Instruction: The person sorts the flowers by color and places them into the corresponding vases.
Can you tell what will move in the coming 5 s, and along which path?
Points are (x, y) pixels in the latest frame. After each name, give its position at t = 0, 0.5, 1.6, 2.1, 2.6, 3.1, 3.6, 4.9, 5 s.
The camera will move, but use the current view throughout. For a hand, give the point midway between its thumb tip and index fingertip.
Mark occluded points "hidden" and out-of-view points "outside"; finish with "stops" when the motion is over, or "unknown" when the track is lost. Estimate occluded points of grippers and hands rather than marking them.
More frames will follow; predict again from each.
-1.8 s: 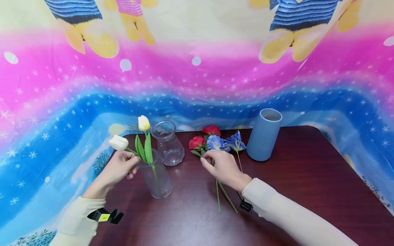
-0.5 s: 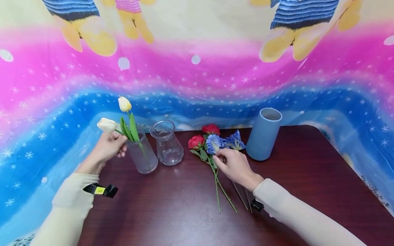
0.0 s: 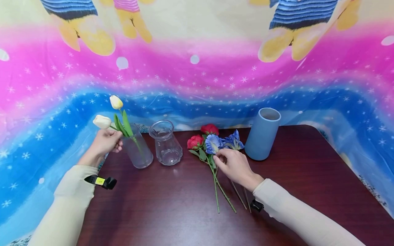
frosted glass vase with white tulips: (137, 148) (136, 148) (135, 148) (131, 141) stops
left hand: (125, 136) (125, 135) (123, 133) (127, 142) (141, 149) (153, 146) (157, 139) (154, 145) (154, 147)
right hand: (216, 159) (216, 158) (219, 158) (222, 158) (229, 159) (236, 163) (239, 166) (238, 171) (238, 172)

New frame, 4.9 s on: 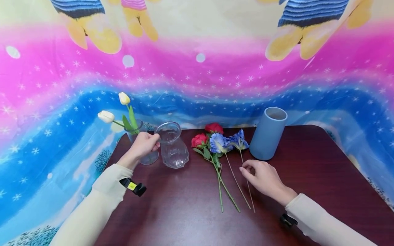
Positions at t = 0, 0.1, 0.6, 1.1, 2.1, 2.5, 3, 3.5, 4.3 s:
clear flared glass vase: (172, 146) (172, 149) (170, 159) (168, 168) (168, 176) stops
blue iris flower: (239, 142) (239, 142) (239, 142) (239, 142) (239, 142) (239, 142) (239, 142) (239, 142) (237, 132)
left hand: (159, 143) (159, 145) (153, 156) (150, 167) (150, 175) stops
right hand: (243, 170) (242, 171) (240, 177) (243, 178) (249, 171) (250, 175) (250, 178) (252, 177) (252, 174)

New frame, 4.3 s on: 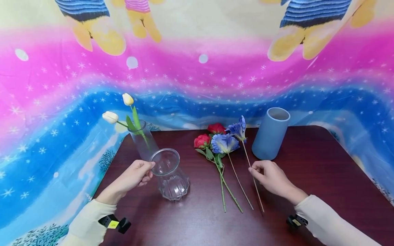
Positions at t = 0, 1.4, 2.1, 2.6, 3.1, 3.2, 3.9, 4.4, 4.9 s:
blue iris flower: (239, 132) (207, 101) (193, 78) (176, 69) (165, 73) (164, 75) (148, 112) (150, 119) (151, 135)
right hand: (254, 174) (218, 155) (193, 133) (175, 128) (168, 130) (167, 131) (165, 154) (168, 160) (167, 162)

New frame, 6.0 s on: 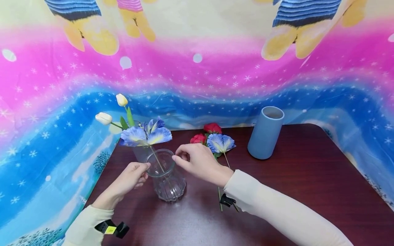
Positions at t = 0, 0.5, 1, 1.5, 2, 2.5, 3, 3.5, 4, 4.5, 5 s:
blue iris flower: (220, 143) (220, 143) (220, 143) (220, 143) (220, 143) (221, 144) (221, 140) (217, 135) (208, 129) (195, 116) (182, 104)
right hand: (176, 159) (198, 154) (221, 155) (232, 165) (233, 172) (236, 173) (237, 169) (235, 168) (226, 166) (215, 158) (203, 151)

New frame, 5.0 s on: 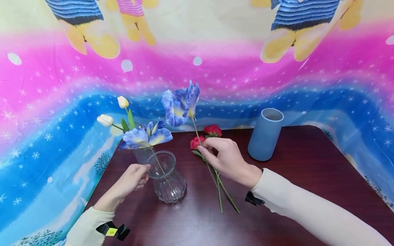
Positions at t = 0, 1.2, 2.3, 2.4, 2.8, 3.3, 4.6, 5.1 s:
blue iris flower: (147, 137) (147, 137) (147, 137) (147, 137) (147, 137) (147, 137) (147, 137) (158, 132)
blue iris flower: (182, 107) (147, 81) (142, 129) (140, 130) (137, 136) (136, 150) stops
right hand: (203, 153) (160, 133) (160, 162) (160, 163) (161, 169) (163, 167) (200, 166) (210, 168)

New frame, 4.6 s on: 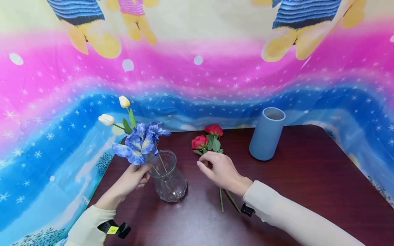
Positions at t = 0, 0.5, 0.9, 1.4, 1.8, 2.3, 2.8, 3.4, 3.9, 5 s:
clear flared glass vase: (168, 177) (168, 177) (168, 177) (168, 176) (168, 169) (168, 159) (168, 151) (170, 146) (171, 142) (174, 141)
blue iris flower: (156, 132) (157, 131) (157, 132) (157, 131) (154, 124) (154, 114) (153, 108) (157, 106) (159, 104) (161, 105)
blue iris flower: (137, 146) (137, 146) (137, 147) (137, 147) (135, 140) (138, 128) (138, 121) (143, 116) (146, 114) (149, 114)
left hand: (151, 171) (151, 171) (151, 171) (151, 171) (150, 166) (151, 152) (153, 146) (157, 140) (160, 135) (163, 136)
right hand: (200, 165) (211, 167) (217, 170) (222, 170) (224, 168) (230, 168) (233, 169) (237, 171) stops

